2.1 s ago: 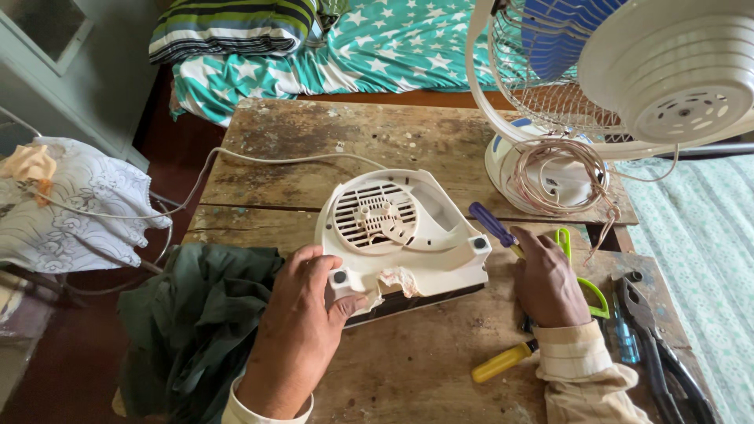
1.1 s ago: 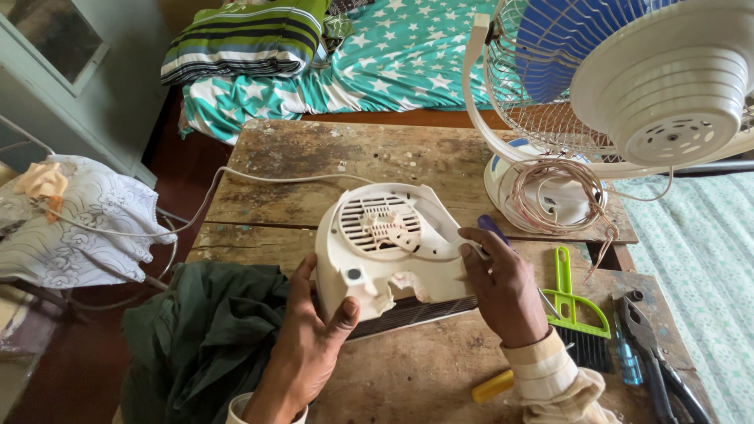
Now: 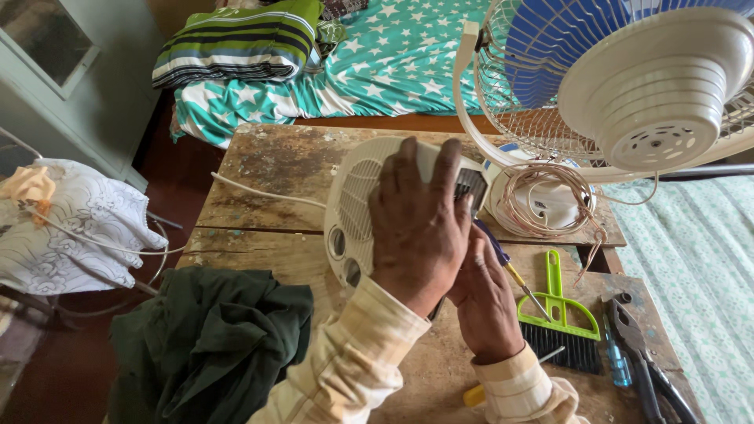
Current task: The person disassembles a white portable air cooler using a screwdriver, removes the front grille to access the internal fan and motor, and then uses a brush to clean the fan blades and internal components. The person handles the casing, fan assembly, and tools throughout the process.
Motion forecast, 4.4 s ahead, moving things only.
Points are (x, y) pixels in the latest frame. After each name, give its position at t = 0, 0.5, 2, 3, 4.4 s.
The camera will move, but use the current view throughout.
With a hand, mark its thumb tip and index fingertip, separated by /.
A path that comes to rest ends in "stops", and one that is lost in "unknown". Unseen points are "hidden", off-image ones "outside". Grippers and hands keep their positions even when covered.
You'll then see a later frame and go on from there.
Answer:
white portable air cooler: (395, 214) (415, 216) (423, 227) (415, 227) (415, 227)
small blue tester screwdriver: (616, 356) (616, 356) (616, 356) hidden (618, 337)
left hand: (470, 196)/(449, 138) (478, 227)/(490, 180) (360, 237)/(359, 229) (477, 345)/(462, 339) (460, 293)/(464, 277)
right hand: (482, 253)/(462, 224) (474, 256)/(465, 229) (377, 271)/(378, 218) (449, 224)/(430, 200) (644, 364)/(655, 343)

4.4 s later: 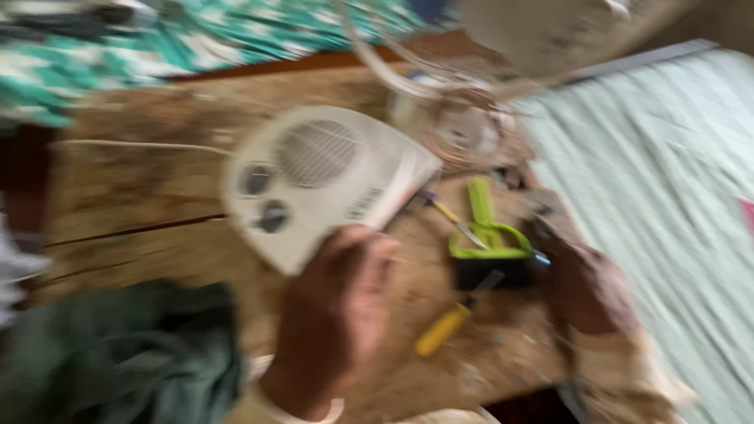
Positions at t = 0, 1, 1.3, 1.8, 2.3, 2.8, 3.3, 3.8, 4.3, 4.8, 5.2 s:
white portable air cooler: (328, 186) (331, 179) (324, 180) (326, 179) (326, 179) (329, 183) (332, 182) (311, 193) (321, 188) (330, 174) (325, 183)
small blue tester screwdriver: (541, 258) (169, 240) (196, 227) (195, 226) (194, 225) (176, 209) (209, 243) (242, 278) (362, 304) (360, 327) (360, 327)
left hand: (387, 262)/(388, 244) (163, 242)/(148, 235) (184, 232)/(178, 227) (200, 208)/(190, 211) (172, 220)/(165, 220) (187, 212)/(168, 206) (227, 186)/(221, 167) (228, 289)/(222, 279) (350, 316)/(345, 297) (335, 279)/(263, 254) (321, 266)/(243, 234)
right hand: (564, 278)/(572, 256) (276, 218)/(261, 198) (275, 214)/(266, 204) (275, 210)/(266, 199) (274, 212)/(264, 200) (274, 217)/(267, 206) (278, 228)/(260, 210) (342, 196)/(330, 176) (392, 201)/(403, 148) (423, 173)/(425, 121) (413, 186)/(408, 130)

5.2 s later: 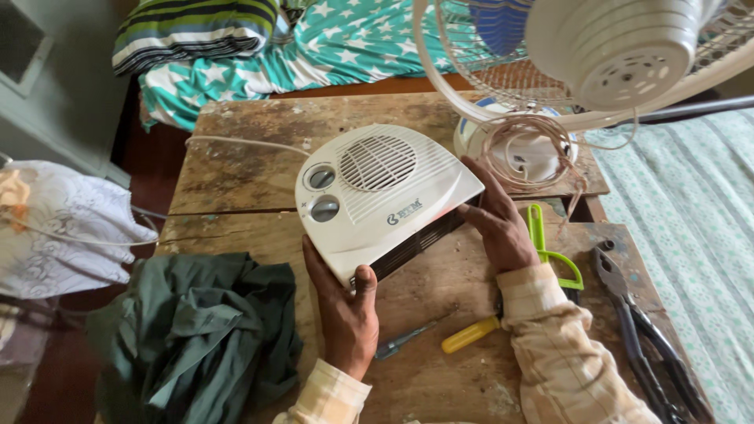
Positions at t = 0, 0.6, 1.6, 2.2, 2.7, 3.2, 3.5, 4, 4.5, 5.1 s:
white portable air cooler: (383, 200) (364, 204) (366, 193) (369, 193) (372, 194) (386, 193) (383, 197) (385, 178) (389, 180) (391, 177)
small blue tester screwdriver: (404, 338) (404, 338) (404, 338) (404, 338) (404, 338) (404, 338) (404, 338) (404, 338) (404, 338) (409, 293)
left hand: (367, 269)/(310, 235) (313, 267)/(290, 237) (293, 264)/(289, 236) (293, 263)/(296, 242) (295, 258)/(309, 253) (313, 251)/(310, 236) (322, 243)/(306, 214) (364, 209)/(331, 172) (399, 261)/(387, 253) (411, 311)/(394, 298)
right hand: (462, 209)/(465, 158) (432, 225)/(469, 184) (433, 223)/(447, 195) (419, 240)/(451, 199) (417, 234)/(452, 193) (427, 228)/(484, 175) (444, 225)/(493, 172) (429, 235)/(473, 169) (423, 219)/(455, 131) (423, 215)/(453, 121)

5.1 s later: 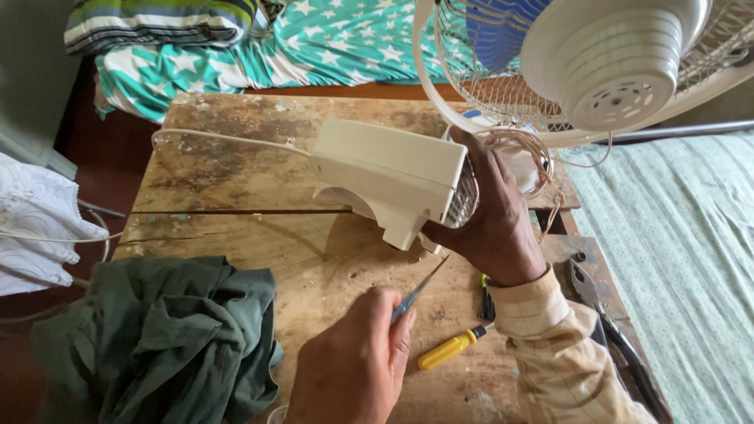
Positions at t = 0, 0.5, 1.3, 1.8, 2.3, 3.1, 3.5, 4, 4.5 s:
small blue tester screwdriver: (409, 300) (396, 267) (399, 251) (381, 304) hidden hidden hidden (445, 304) (445, 304)
left hand: (410, 319)/(392, 306) (398, 286)/(383, 263) (404, 268)/(394, 248) (383, 312)/(374, 298) (423, 308)/(425, 287) (482, 266)/(480, 251) (470, 293)/(465, 278) (367, 301)/(382, 296) (383, 345)/(372, 293)
right hand: (423, 223)/(462, 131) (425, 224)/(456, 138) (418, 228)/(447, 148) (410, 229)/(446, 152) (421, 217)/(445, 149) (413, 226)/(448, 147) (405, 232)/(440, 156) (407, 232)/(436, 166) (414, 233)/(441, 161)

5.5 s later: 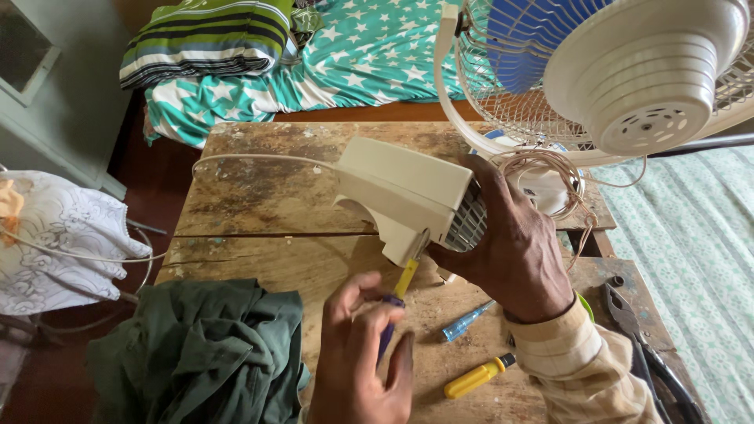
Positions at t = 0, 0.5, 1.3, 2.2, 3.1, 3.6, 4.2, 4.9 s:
white portable air cooler: (406, 198) (410, 199) (410, 204) (413, 205) (417, 204) (421, 204) stops
left hand: (408, 338)/(396, 306) (406, 322)/(392, 298) (380, 310)/(389, 308) (399, 306)/(386, 315) (420, 312)/(387, 316) (422, 309)/(399, 294) (425, 309)/(404, 290) (412, 306)/(412, 291)
right hand: (425, 241)/(463, 158) (428, 246)/(464, 168) (430, 255)/(462, 179) (430, 259)/(458, 170) (434, 258)/(461, 168) (470, 229)/(453, 168) (456, 248)/(453, 179) (452, 254)/(460, 175)

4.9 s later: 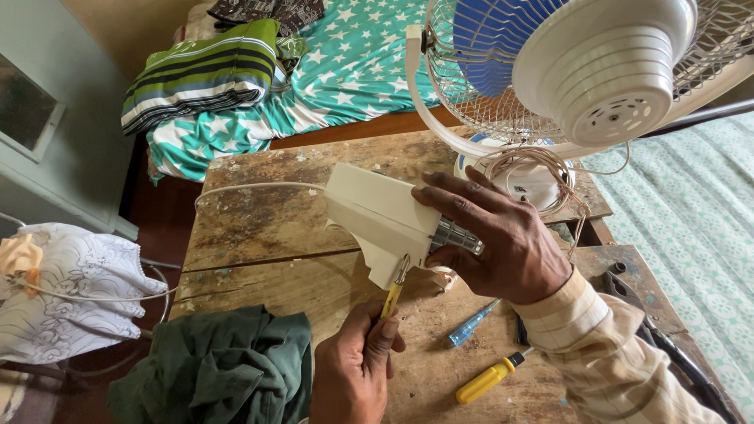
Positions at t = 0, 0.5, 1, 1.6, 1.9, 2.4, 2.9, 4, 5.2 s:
purple-handled screwdriver with yellow collar: (384, 318) (380, 331) (386, 327) (398, 309) (391, 300) (422, 301) (413, 305) (409, 327) (276, 332)
left hand: (395, 320)/(397, 304) (406, 326)/(379, 335) (420, 334)/(383, 319) (400, 353)/(377, 316) (382, 332)/(366, 309) (440, 343)/(401, 296) (412, 327)/(406, 304) (390, 317)/(405, 315) (290, 355)/(270, 329)
right hand: (423, 266)/(419, 190) (430, 289)/(450, 189) (419, 270)/(448, 185) (411, 266)/(476, 172) (412, 263)/(474, 194) (436, 254)/(464, 230) (439, 253)/(462, 238) (434, 262)/(455, 249) (450, 235)/(469, 223)

